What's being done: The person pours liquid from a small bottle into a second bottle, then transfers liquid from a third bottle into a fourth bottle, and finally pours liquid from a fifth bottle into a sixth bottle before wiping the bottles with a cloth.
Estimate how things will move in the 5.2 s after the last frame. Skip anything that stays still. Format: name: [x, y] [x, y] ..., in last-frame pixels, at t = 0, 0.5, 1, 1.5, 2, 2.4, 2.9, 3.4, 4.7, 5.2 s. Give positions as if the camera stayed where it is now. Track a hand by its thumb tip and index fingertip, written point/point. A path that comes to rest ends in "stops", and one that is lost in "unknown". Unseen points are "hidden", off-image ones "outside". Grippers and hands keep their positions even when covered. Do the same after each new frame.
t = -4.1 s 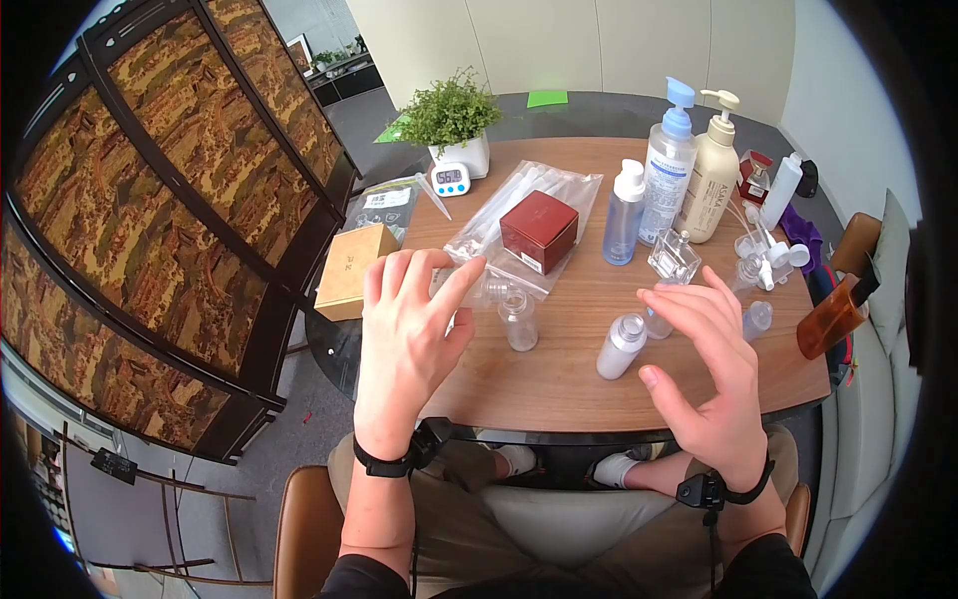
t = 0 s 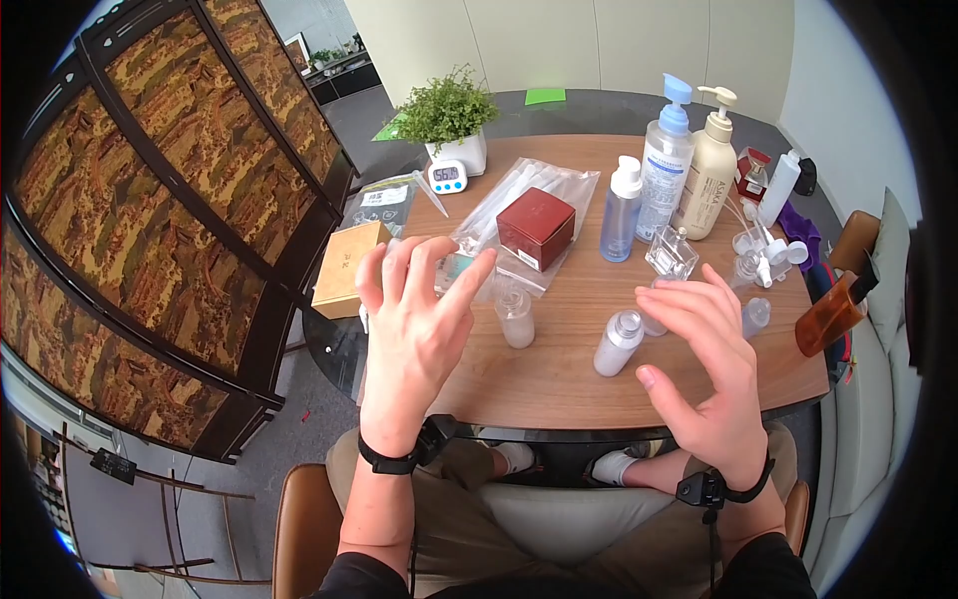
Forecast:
small clear bottle: [470, 276] [466, 266] [466, 265] [468, 265] [469, 264] [470, 264] [464, 266] [448, 306] stops
left hand: [447, 303]/[489, 253] [448, 302]/[491, 256] [450, 301]/[493, 256] [457, 301]/[496, 257] [454, 300]/[500, 258] [453, 299]/[500, 258] [448, 296]/[483, 250] [458, 321]/[434, 281] [466, 310]/[434, 285] [472, 316]/[434, 286]

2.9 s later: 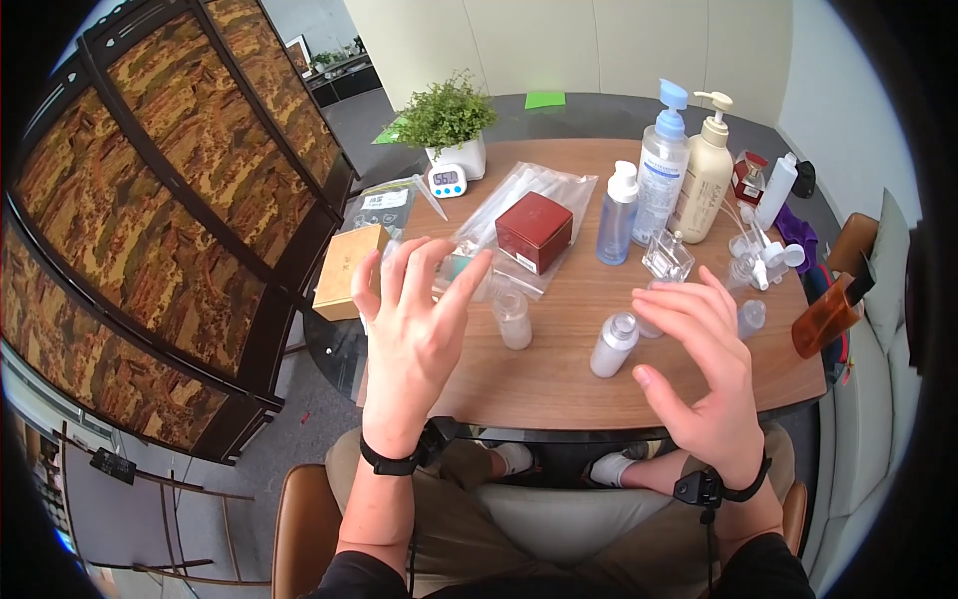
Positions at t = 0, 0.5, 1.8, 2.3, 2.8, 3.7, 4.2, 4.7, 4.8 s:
small clear bottle: [463, 270] [447, 308] [453, 305] stops
small clear bottle: [512, 317] [512, 317] [512, 317] [512, 317] [512, 317] [513, 317] [607, 293] [710, 266] [717, 276]
frosted bottle of white liquid: [614, 344] [614, 344] [614, 344] [613, 344] [474, 368] [467, 361] [476, 347] stops
left hand: [447, 299]/[482, 253] [457, 323]/[433, 284] [465, 313]/[434, 288] [470, 318]/[433, 288] [409, 340]/[382, 336] [456, 381]/[429, 345] [465, 362]/[445, 331] [476, 378]/[445, 333] [487, 390]/[455, 361]
right hand: [642, 374]/[638, 313] [646, 360]/[641, 300] [662, 329]/[650, 280] [615, 361]/[629, 314] [464, 383]/[475, 341] [504, 334]/[527, 297] [602, 303]/[622, 257] [701, 281]/[719, 240] [712, 290]/[727, 252]

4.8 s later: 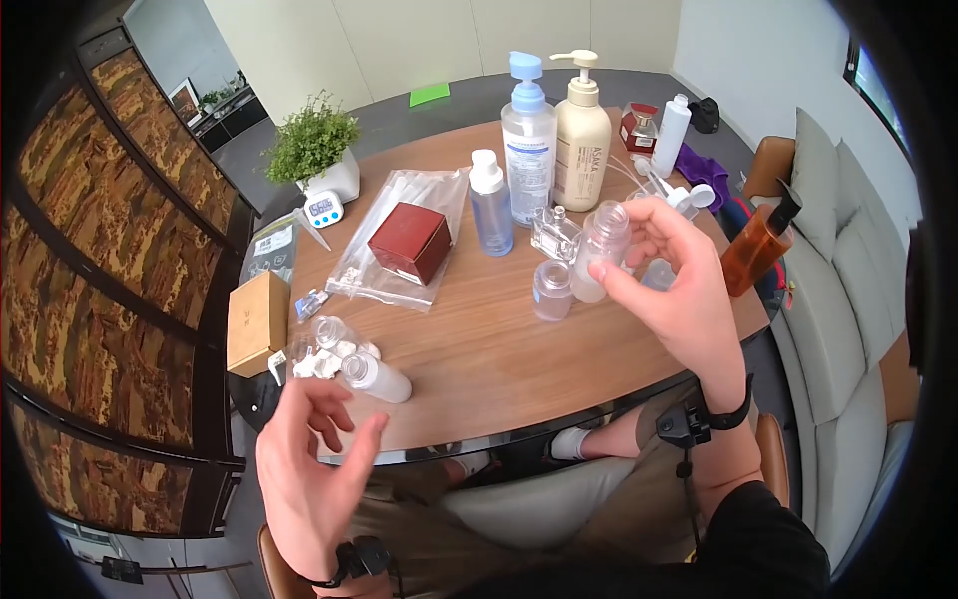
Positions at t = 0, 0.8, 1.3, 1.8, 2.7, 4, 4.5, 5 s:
small clear bottle: [599, 252] [629, 304] [556, 317] [533, 316] [525, 315] stops
wide translucent lilac bottle: [552, 291] [559, 292] [489, 346] [480, 352] [473, 356] [475, 354] hidden hidden
left hand: [381, 426]/[342, 406] [567, 311]/[536, 260] [507, 365]/[478, 322] [497, 374]/[450, 311] stops
right hand: [596, 269]/[607, 222] [628, 331]/[640, 291] [550, 346]/[549, 297] [536, 340]/[512, 300] [538, 331]/[501, 298] stops

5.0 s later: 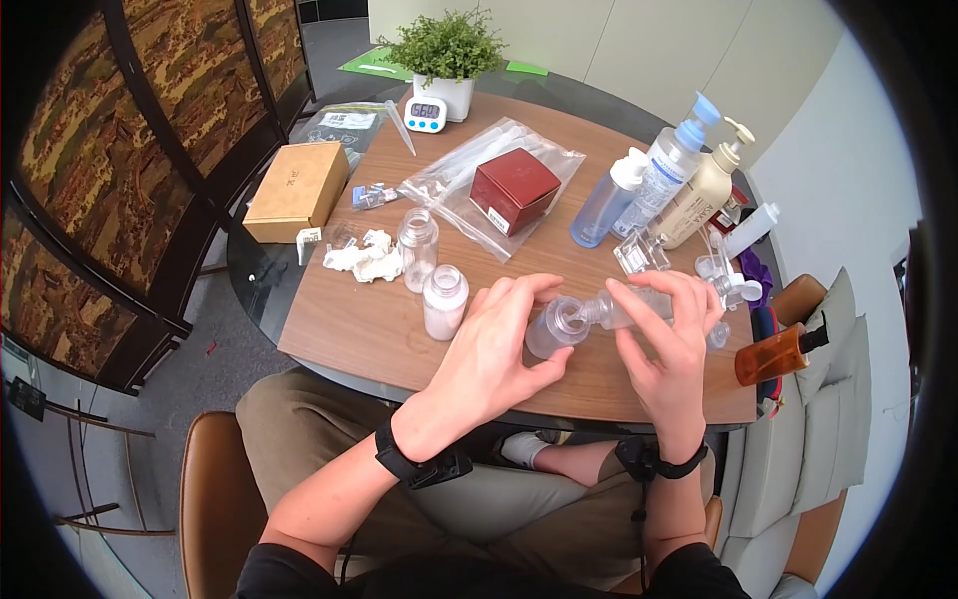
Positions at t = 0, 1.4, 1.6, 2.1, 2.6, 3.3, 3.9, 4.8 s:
small clear bottle: [623, 308] [623, 304] [622, 303] [619, 303] [620, 303] [620, 303] [620, 302] [638, 289]
right hand: [625, 329]/[611, 287] [619, 323]/[596, 297] [620, 321]/[592, 299] [621, 319]/[588, 300] unknown

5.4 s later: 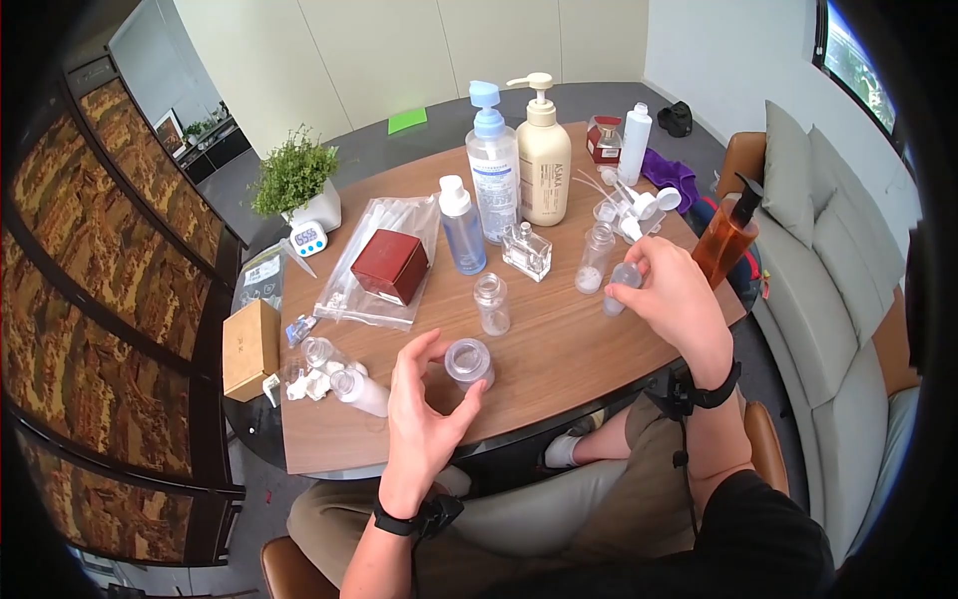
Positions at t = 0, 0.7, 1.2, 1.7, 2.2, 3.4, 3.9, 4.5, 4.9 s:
wide translucent lilac bottle: [469, 365] [446, 397] [461, 399] [500, 389] [550, 336] [535, 339] [516, 314] [528, 320] [557, 318]
slim frosted bluish bottle: [621, 288] [496, 355] [495, 357] [495, 357] [495, 357] [481, 375] [458, 376] [492, 368] [500, 364]
left hand: [480, 385]/[433, 330] [463, 419]/[386, 348] [480, 423]/[399, 349] [521, 418]/[444, 338] [499, 403]/[442, 338] [488, 395]/[468, 366] [470, 395]/[442, 364] [497, 388]/[475, 352] [510, 382]/[492, 346]
right hand: [610, 295]/[637, 270] [504, 372]/[492, 320] [519, 383]/[497, 317] [510, 430]/[494, 360] [556, 377]/[542, 315] [536, 367]/[524, 309] [517, 347]/[509, 287] [527, 346]/[522, 289] [556, 344]/[551, 288]

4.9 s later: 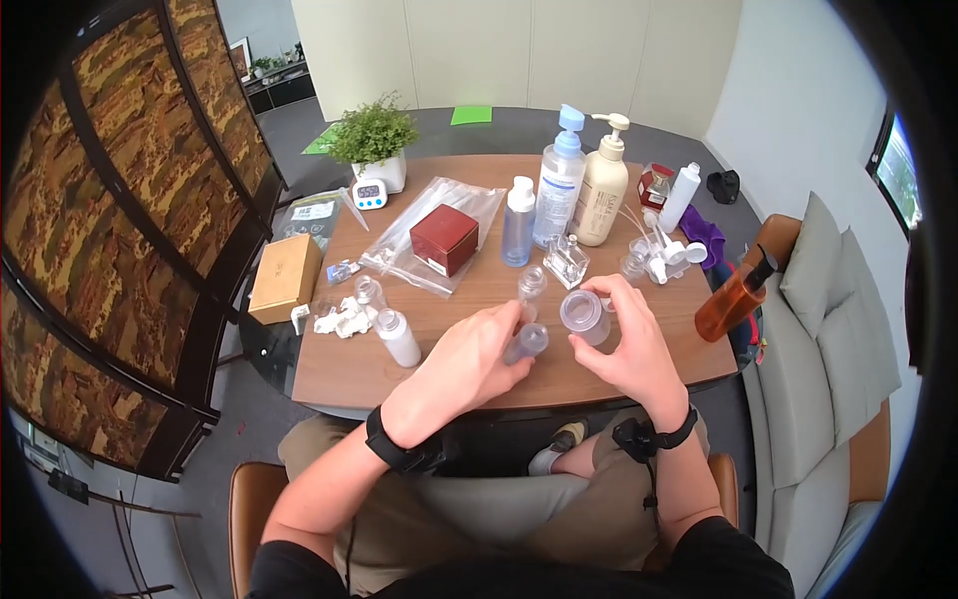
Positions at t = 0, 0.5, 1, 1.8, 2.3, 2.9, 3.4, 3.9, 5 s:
wide translucent lilac bottle: [585, 316] [568, 318] [562, 319] [562, 317] stops
left hand: [530, 362]/[525, 326] [526, 367]/[510, 334] [528, 364]/[515, 332] [525, 362]/[511, 332] stops
right hand: [578, 339]/[588, 290] [565, 343]/[564, 292] [563, 345]/[552, 293] [568, 342]/[546, 296] [569, 341]/[542, 297] [572, 341]/[541, 299] [572, 341]/[540, 300] [573, 342]/[538, 300] [573, 340]/[532, 302]

